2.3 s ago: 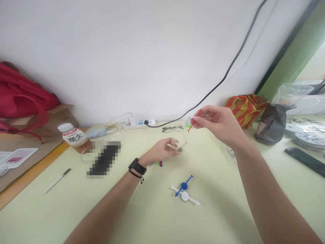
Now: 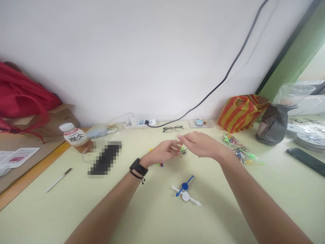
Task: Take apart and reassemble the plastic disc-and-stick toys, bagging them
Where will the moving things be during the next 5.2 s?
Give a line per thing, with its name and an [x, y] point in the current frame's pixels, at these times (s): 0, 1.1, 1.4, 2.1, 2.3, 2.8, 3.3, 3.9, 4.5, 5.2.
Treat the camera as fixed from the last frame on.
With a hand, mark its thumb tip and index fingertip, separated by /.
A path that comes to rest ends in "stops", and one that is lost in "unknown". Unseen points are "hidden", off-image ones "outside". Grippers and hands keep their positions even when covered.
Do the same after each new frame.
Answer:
clear plastic toy bag: [181, 149] [178, 146] [175, 137] [176, 143] [177, 142] [179, 144] stops
red and green disc-and-stick toys: [182, 147] [178, 145] [174, 139] [174, 146] [176, 144] [178, 146] [179, 147] [180, 146] stops
blue disc-and-stick toy: [185, 186] [185, 186] [185, 186] [185, 186] [185, 186] [182, 176] [193, 123] [184, 133] [184, 133] [187, 135]
left hand: [184, 154]/[184, 150] [185, 154]/[184, 145] [181, 146]/[180, 141] [181, 154]/[178, 148] [183, 154]/[181, 141] [185, 155]/[183, 142] [185, 156]/[182, 152] [187, 155]/[183, 152] stops
right hand: [179, 137]/[188, 151] [182, 141]/[182, 145] [187, 123]/[190, 123] [188, 155]/[193, 154] [188, 186]/[188, 176] [190, 176]/[186, 180] [195, 124]/[196, 123] [190, 133]/[188, 134] [190, 132]/[188, 134] [193, 134]/[189, 135]

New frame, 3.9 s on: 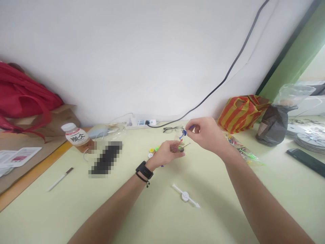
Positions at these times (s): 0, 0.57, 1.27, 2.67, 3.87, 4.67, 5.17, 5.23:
blue disc-and-stick toy: [184, 133] [184, 133] [187, 135] [177, 145] [183, 139] [182, 149] [177, 146] [177, 146]
left hand: [187, 155]/[183, 152] [187, 153]/[181, 153] [187, 153]/[181, 152] [191, 155]/[177, 153] [188, 154]/[182, 152] [189, 158]/[187, 148] [185, 155]/[183, 143] [185, 154]/[182, 143]
right hand: [190, 133]/[188, 134] [190, 132]/[188, 134] [193, 134]/[189, 135] [179, 136]/[183, 147] [184, 127]/[200, 143] [183, 144]/[188, 151] [183, 149]/[187, 152] [181, 168]/[185, 169]

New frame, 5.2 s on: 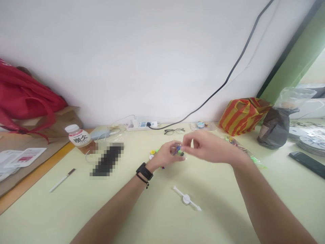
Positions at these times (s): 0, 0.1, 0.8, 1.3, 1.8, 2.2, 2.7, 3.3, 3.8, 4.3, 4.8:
white disc-and-stick toy: [186, 199] [186, 199] [173, 180] [185, 143] [194, 128] [184, 134] [179, 138] [181, 139] [180, 138] [180, 141] hidden
left hand: [186, 157]/[184, 146] [186, 156]/[184, 145] [186, 158]/[184, 141] [185, 152]/[184, 144] [179, 137]/[180, 140] [178, 136]/[177, 138] [172, 136]/[178, 136] [177, 142]/[180, 142] [175, 140]/[177, 142] stops
right hand: [185, 151]/[188, 154] [182, 170]/[186, 172] [185, 186]/[184, 189] [185, 140]/[186, 144] [196, 126]/[197, 124] [189, 129]/[190, 129] [182, 134]/[184, 135] [180, 133]/[182, 134] [184, 135]/[184, 137] [182, 135]/[181, 135] [180, 130]/[183, 139]

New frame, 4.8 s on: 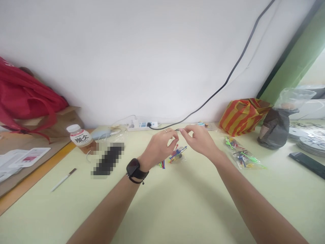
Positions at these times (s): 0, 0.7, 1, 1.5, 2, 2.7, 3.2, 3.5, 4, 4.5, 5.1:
clear plastic toy bag: [178, 149] [177, 141] [168, 141] [166, 129] [162, 127] [164, 130] [174, 143] [173, 142] [178, 143] [175, 145] [172, 143]
blue disc-and-stick toy: [178, 152] [180, 144] [167, 144] [166, 138] [160, 137] [162, 138] [176, 147] [175, 147] [179, 147] [175, 149] [172, 147]
white disc-and-stick toy: hidden hidden hidden hidden hidden [164, 134] [177, 143] [176, 142] [177, 141] [175, 142] [171, 141]
left hand: [176, 140]/[179, 142] [171, 133]/[173, 135] [167, 128]/[169, 130] [162, 121]/[156, 118] [160, 118]/[156, 117] [161, 119]/[158, 118] [171, 127]/[172, 127] [170, 124]/[167, 124] [171, 129]/[171, 121] [178, 134]/[178, 137] [174, 128]/[174, 132]
right hand: [181, 130]/[184, 139] [182, 136]/[181, 134] [181, 139]/[181, 128] [175, 150]/[172, 148] [170, 146]/[166, 141] [177, 139]/[174, 134] [182, 136]/[180, 139] [182, 136]/[179, 138] [182, 127]/[178, 128] [179, 136]/[176, 130] [183, 136]/[180, 131]

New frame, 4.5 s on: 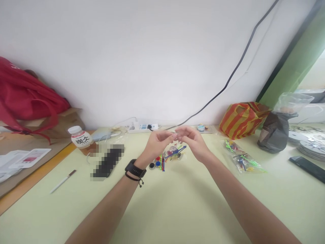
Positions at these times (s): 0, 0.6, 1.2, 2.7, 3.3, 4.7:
clear plastic toy bag: [176, 148] [172, 146] [176, 142] [175, 143] [174, 141] [174, 139]
blue disc-and-stick toy: [176, 152] [173, 149] [180, 147] [175, 147] [175, 146] [175, 141]
left hand: [179, 137]/[179, 139] [175, 131]/[175, 135] [171, 136]/[171, 134] [167, 134]/[167, 132] [168, 136]/[167, 130] [166, 133]/[167, 132]
right hand: [179, 138]/[176, 132] [183, 138]/[181, 133] [181, 135]/[180, 135] [185, 133]/[184, 132] [183, 134]/[183, 131] [186, 130]/[183, 130]

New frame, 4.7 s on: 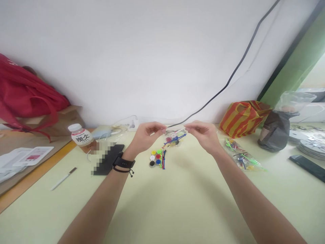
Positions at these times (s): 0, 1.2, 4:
clear plastic toy bag: [175, 137] [174, 149] [205, 144]
blue disc-and-stick toy: [175, 140] [177, 150] hidden
pile of loose coloured discs and sticks: [157, 159] [157, 159] [173, 164]
left hand: [166, 131]/[167, 130] [175, 141]/[173, 143] [185, 162]/[195, 151]
right hand: [187, 129]/[184, 128] [178, 139]/[181, 145] [172, 177]/[172, 153]

